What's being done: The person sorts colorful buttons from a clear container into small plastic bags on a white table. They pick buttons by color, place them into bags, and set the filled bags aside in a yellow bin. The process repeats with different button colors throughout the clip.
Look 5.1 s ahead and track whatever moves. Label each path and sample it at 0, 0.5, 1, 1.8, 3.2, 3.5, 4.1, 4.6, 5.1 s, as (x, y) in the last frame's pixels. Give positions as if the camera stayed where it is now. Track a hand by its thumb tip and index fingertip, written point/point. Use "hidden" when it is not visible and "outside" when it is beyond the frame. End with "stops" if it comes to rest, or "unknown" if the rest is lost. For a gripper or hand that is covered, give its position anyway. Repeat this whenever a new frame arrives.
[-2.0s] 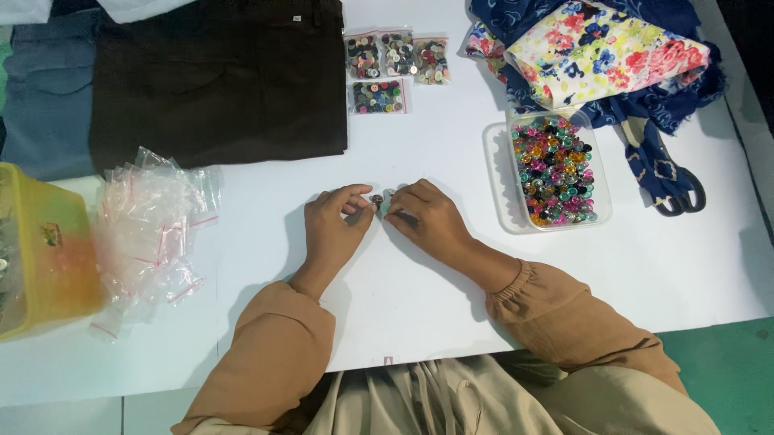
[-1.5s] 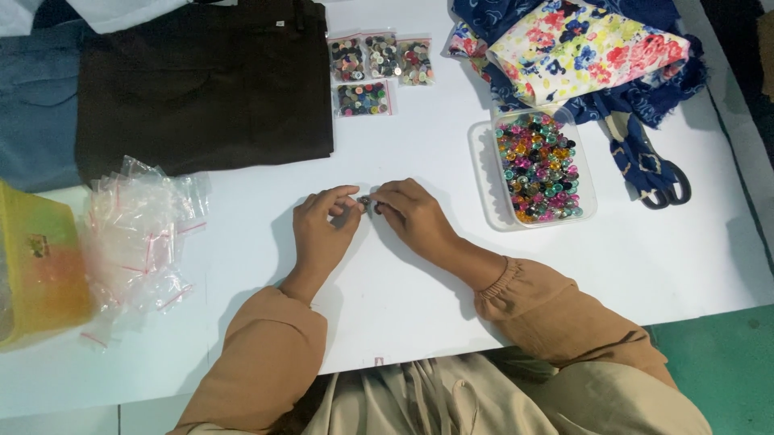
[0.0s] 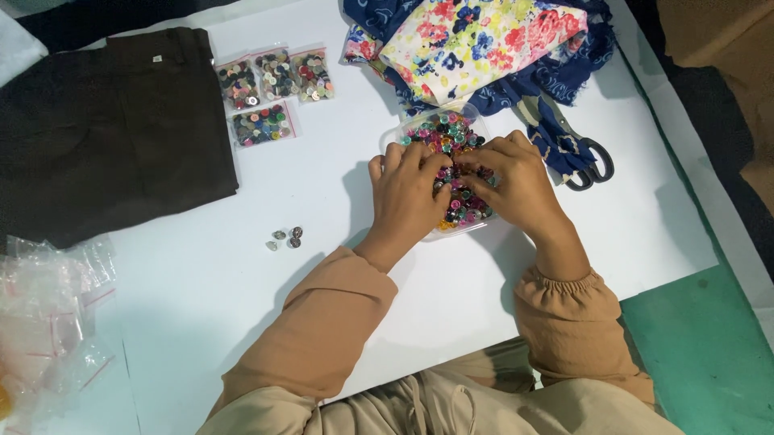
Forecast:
smoky gray button: hidden hidden hidden (446, 184) (275, 265) stops
smoky gray button: hidden hidden hidden (471, 163) (305, 259) (292, 253) stops
left hand: (444, 185)/(447, 164) (444, 183)/(443, 176) (445, 184)/(443, 178) (445, 181)/(445, 183) (273, 262)/(266, 263) (274, 266)/(264, 260) (279, 269)/(265, 260) (336, 251)/(337, 246) (442, 209)/(441, 202)
right hand: (459, 179)/(458, 161) (465, 179)/(460, 164) (464, 179)/(459, 163) (474, 168)/(470, 158) (309, 262)/(303, 262) (293, 256)/(287, 253) (298, 255)/(291, 252) (441, 173)/(441, 166) (492, 200)/(486, 189)

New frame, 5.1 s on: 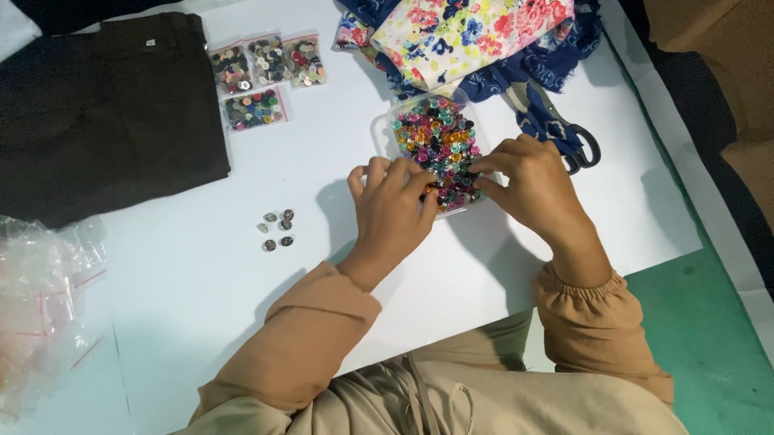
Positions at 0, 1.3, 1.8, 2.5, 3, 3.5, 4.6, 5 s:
smoky gray button: hidden hidden hidden (435, 155) (438, 173) (441, 177) (275, 260) (275, 258)
smoky gray button: hidden hidden hidden hidden hidden (448, 165) (304, 255) (292, 253)
left hand: (433, 191)/(431, 183) (441, 181)/(436, 166) (442, 179)/(442, 168) (431, 155)/(434, 151) (433, 172)/(435, 170) (439, 175)/(439, 176) (267, 265)/(266, 261) (269, 268)/(264, 259)
right hand: (482, 181)/(476, 170) (461, 181)/(461, 171) (461, 179)/(459, 169) (464, 163)/(459, 156) (472, 151)/(467, 146) (456, 163)/(461, 158) (304, 254)/(306, 252) (288, 251)/(291, 246)

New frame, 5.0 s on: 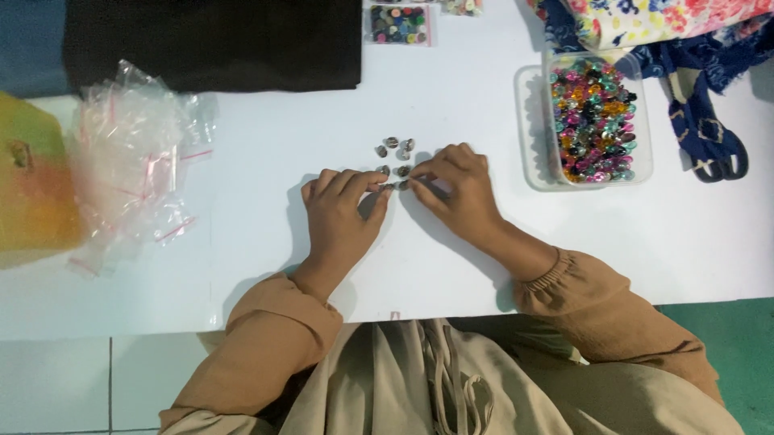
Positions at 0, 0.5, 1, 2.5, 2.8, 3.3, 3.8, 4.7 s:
small clear zip bag: (91, 257) (91, 257) (101, 262) (316, 92) (323, 108) (349, 95) (354, 108) (340, 112)
left hand: (382, 193)/(384, 181) (229, 229)/(220, 219) (113, 267)/(78, 256) (324, 86)/(314, 107) (322, 98)/(327, 110) (369, 119)/(337, 69) (367, 118)/(346, 78) (361, 119)/(338, 83)
right hand: (410, 180)/(414, 176) (317, 250)/(313, 249) (138, 239)/(102, 235) (314, 99)/(326, 91) (328, 100)/(324, 80) (354, 93)/(340, 72) (360, 90)/(346, 67) (415, 141)/(393, 127)

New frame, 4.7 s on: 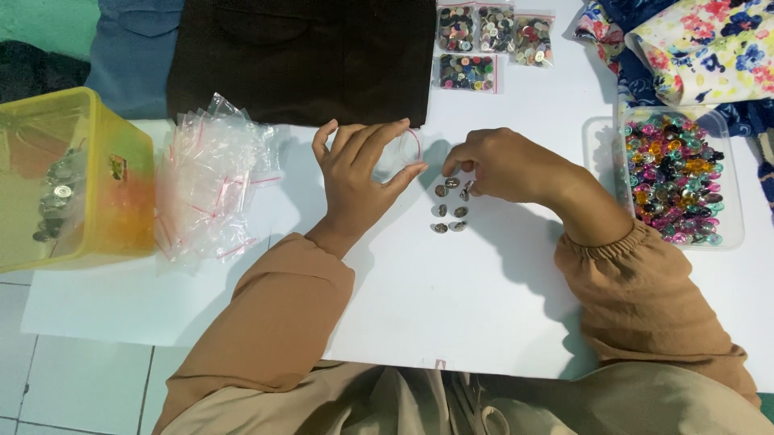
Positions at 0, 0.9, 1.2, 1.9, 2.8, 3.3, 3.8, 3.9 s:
small clear zip bag: (403, 152) (411, 161) (411, 166) (406, 154) (413, 167) (406, 154) stops
smoky gray button: (451, 182) (437, 144) (424, 152) hidden hidden hidden hidden hidden
smoky gray button: (469, 185) (444, 142) hidden hidden hidden hidden hidden hidden
smoky gray button: (440, 191) (440, 191) (440, 191) (444, 191) (438, 151) hidden hidden hidden
smoky gray button: (464, 195) (464, 195) (464, 195) (462, 201) (448, 148) hidden hidden hidden
left hand: (422, 160)/(406, 126) (435, 173)/(413, 134) (441, 178)/(420, 136) (429, 164)/(407, 126) (442, 176)/(421, 136) (427, 166)/(406, 128) stops
right hand: (473, 185)/(452, 170) (437, 146)/(436, 132) (424, 151)/(425, 144) (464, 201)/(442, 185) (435, 157)/(423, 146) (458, 197)/(434, 186) (463, 215)/(448, 215) (466, 215)/(450, 217)

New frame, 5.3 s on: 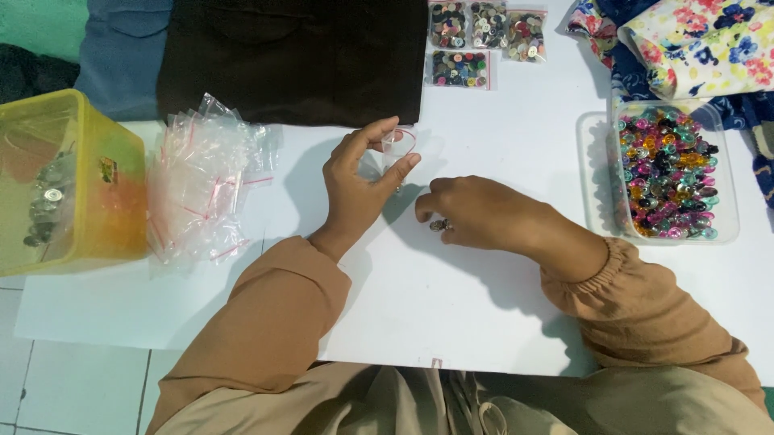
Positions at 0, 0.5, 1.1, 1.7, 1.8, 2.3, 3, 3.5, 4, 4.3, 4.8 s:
small clear zip bag: (397, 150) (401, 153) (414, 171) (417, 162) (421, 160) (406, 165) (91, 252) (37, 174) (54, 166) hidden hidden
smoky gray button: (437, 225) (440, 207) hidden hidden hidden hidden hidden hidden hidden hidden hidden
smoky gray button: (447, 225) (446, 208) hidden hidden hidden hidden hidden hidden hidden hidden hidden
left hand: (416, 157)/(395, 122) (421, 164)/(400, 126) (439, 182)/(420, 141) (418, 166)/(417, 132) (414, 163)/(417, 144) (410, 192)/(401, 168) (119, 264)/(91, 265) outside/(10, 180) (31, 185)/(47, 185) (94, 133)/(108, 144) (506, 178)/(518, 170)
right hand: (449, 231)/(428, 218) (447, 210)/(437, 210) (426, 163)/(419, 156) (435, 164)/(429, 156) (433, 155)/(430, 149) (408, 152)/(409, 130) (102, 238)/(71, 220) (83, 155)/(65, 171) (85, 146)/(78, 157) (149, 154)/(121, 146) (528, 201)/(521, 191)

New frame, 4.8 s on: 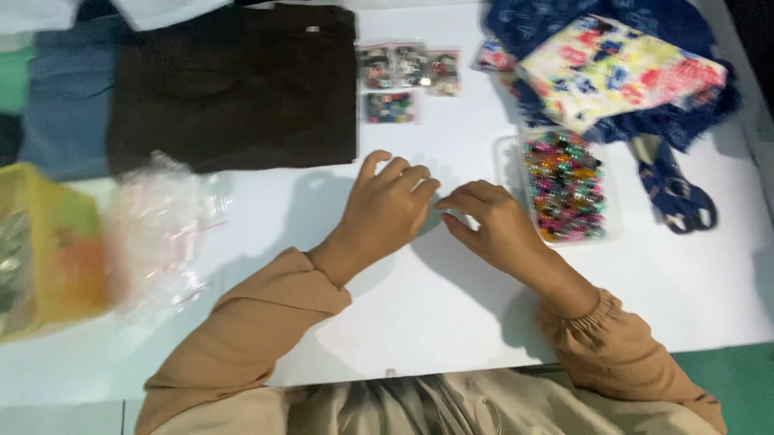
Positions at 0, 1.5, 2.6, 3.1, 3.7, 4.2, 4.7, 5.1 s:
orange translucent button: hidden hidden hidden hidden hidden (532, 167) (517, 171) (397, 212)
orange translucent button: hidden hidden hidden hidden hidden (540, 161) (551, 152) (437, 216)
left hand: (423, 195)/(432, 187) (542, 171)/(543, 160) (403, 216)/(402, 204) (437, 209)/(443, 189) (523, 172)/(525, 163) (525, 172)/(522, 170) (513, 175)/(514, 168) (395, 214)/(391, 211)
right hand: (444, 213)/(436, 205) (557, 171)/(558, 157) (422, 212)/(420, 204) (522, 160)/(515, 150) (550, 169)/(547, 156) (550, 167)/(549, 158) (550, 153)/(555, 148) (440, 218)/(438, 211)

